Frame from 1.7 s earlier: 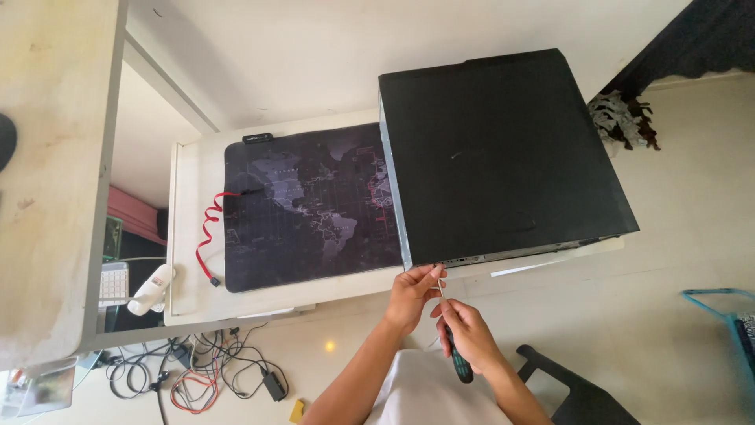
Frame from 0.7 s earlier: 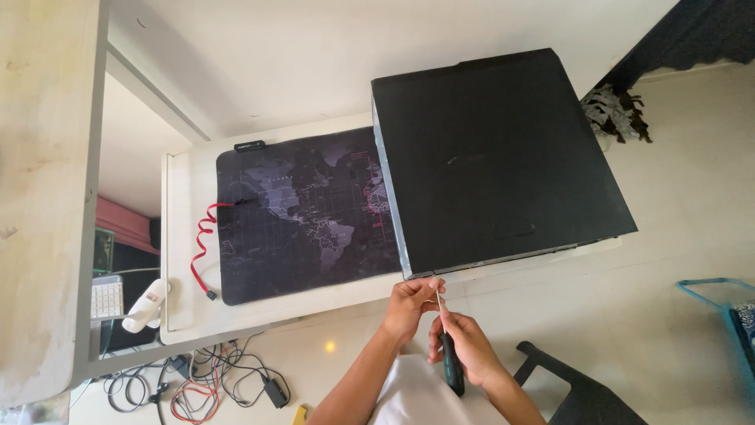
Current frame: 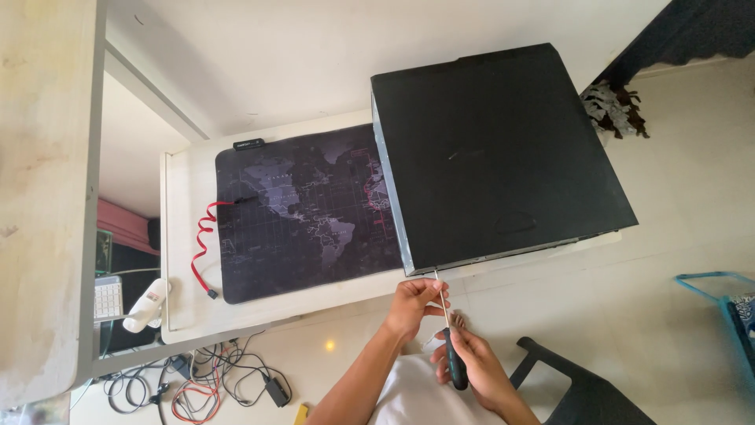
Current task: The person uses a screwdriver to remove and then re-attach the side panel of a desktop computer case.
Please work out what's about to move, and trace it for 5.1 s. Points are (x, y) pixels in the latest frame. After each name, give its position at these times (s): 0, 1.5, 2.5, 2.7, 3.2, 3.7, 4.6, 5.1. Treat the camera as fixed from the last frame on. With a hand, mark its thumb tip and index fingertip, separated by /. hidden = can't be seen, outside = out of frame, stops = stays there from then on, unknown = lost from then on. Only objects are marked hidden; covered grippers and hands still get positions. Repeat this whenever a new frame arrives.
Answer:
left hand: (441, 282)/(446, 291) (446, 299)/(452, 311) (444, 295)/(442, 314) (445, 295)/(442, 313) (446, 292)/(441, 309) (448, 292)/(438, 309) (446, 291)/(445, 303) (446, 289)/(440, 302)

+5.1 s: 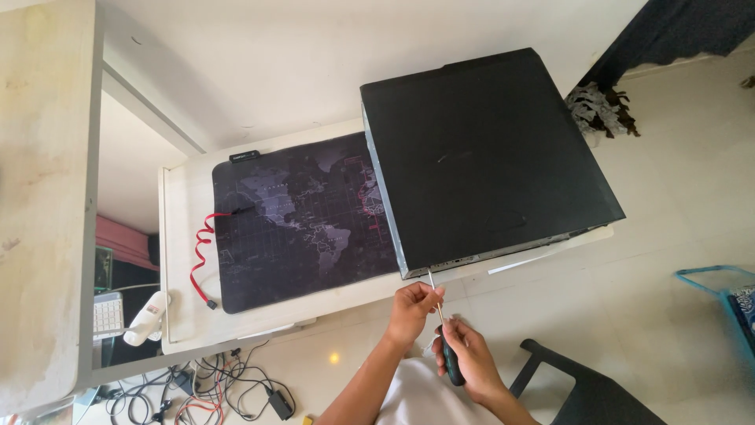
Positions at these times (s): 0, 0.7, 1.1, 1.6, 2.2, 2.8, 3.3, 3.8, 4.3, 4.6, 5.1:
screwdriver with black and green handle: (444, 328) (448, 330) (449, 330) (448, 329) (448, 329) (449, 329) (456, 323) (463, 318) (442, 280) (460, 319) (455, 314)
left hand: (442, 288)/(437, 302) (429, 274)/(437, 280) (428, 275)/(436, 280) (427, 273)/(435, 280) (413, 262)/(433, 275) (415, 263)/(433, 276) (415, 252)/(428, 285) (425, 256)/(398, 233) (496, 380)/(496, 341) (485, 351)/(454, 343) (616, 302)/(592, 295)
right hand: (445, 320)/(437, 336) (456, 316)/(438, 338) (456, 317)/(439, 335) (456, 316)/(436, 333) (449, 321)/(443, 334) (451, 318)/(442, 336) (451, 322)/(453, 339) (459, 314)/(458, 340) (465, 315)/(459, 338) (460, 316)/(450, 333) (459, 318)/(448, 334)

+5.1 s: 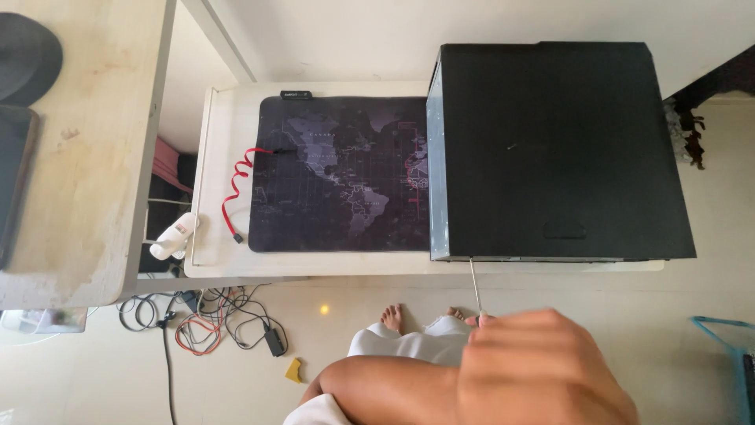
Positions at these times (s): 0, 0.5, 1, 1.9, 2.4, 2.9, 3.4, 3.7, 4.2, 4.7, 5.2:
screwdriver with black and green handle: (480, 309) (487, 316) (476, 324) (468, 320) (472, 323) (470, 322) (469, 320) (470, 320) (460, 320) (462, 317) (467, 323)
left hand: (697, 353)/(663, 336) (468, 222)/(436, 205) (466, 224)/(435, 207) (473, 281)/(474, 296) (467, 263)/(473, 269) (463, 262)/(471, 268) (463, 264)/(468, 267) (463, 262)/(471, 265) (465, 264)/(473, 263) (475, 271)/(477, 285) (467, 263)/(471, 268)
right hand: (484, 315)/(468, 326) (485, 318)/(487, 343) (485, 315)/(463, 324) (482, 306)/(456, 312) (464, 295)/(464, 300) (459, 292)/(469, 313) (467, 286)/(466, 305) (464, 287)/(470, 305) (451, 288)/(455, 301) (471, 293)/(454, 296) (461, 299)/(464, 315)

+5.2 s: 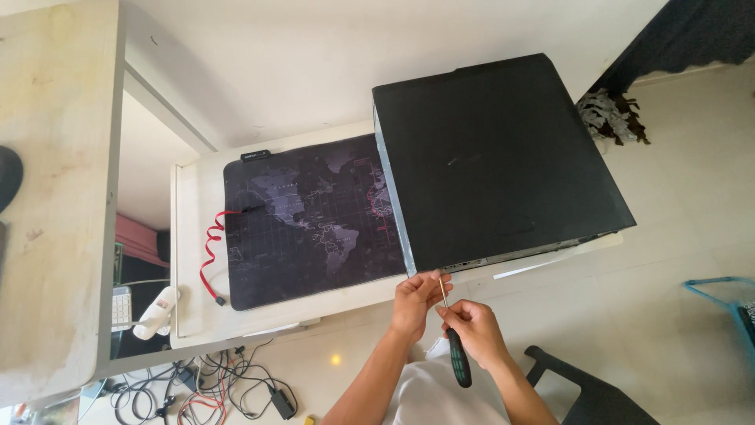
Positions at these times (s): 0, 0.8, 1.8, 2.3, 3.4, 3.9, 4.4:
screwdriver with black and green handle: (451, 331) (466, 338) (460, 342) (443, 341) (426, 335) (462, 333) (462, 330)
left hand: (437, 273)/(443, 277) (411, 282)/(410, 306) (416, 289)/(422, 284) (407, 294)/(410, 297) (393, 282)/(398, 289) (446, 276)/(454, 282) (446, 279)/(451, 277)
right hand: (440, 309)/(446, 323) (449, 325)/(453, 343) (445, 326)/(445, 342) (426, 328)/(428, 343) (423, 348)/(417, 344) (462, 345)/(454, 355) (460, 342)/(454, 351)

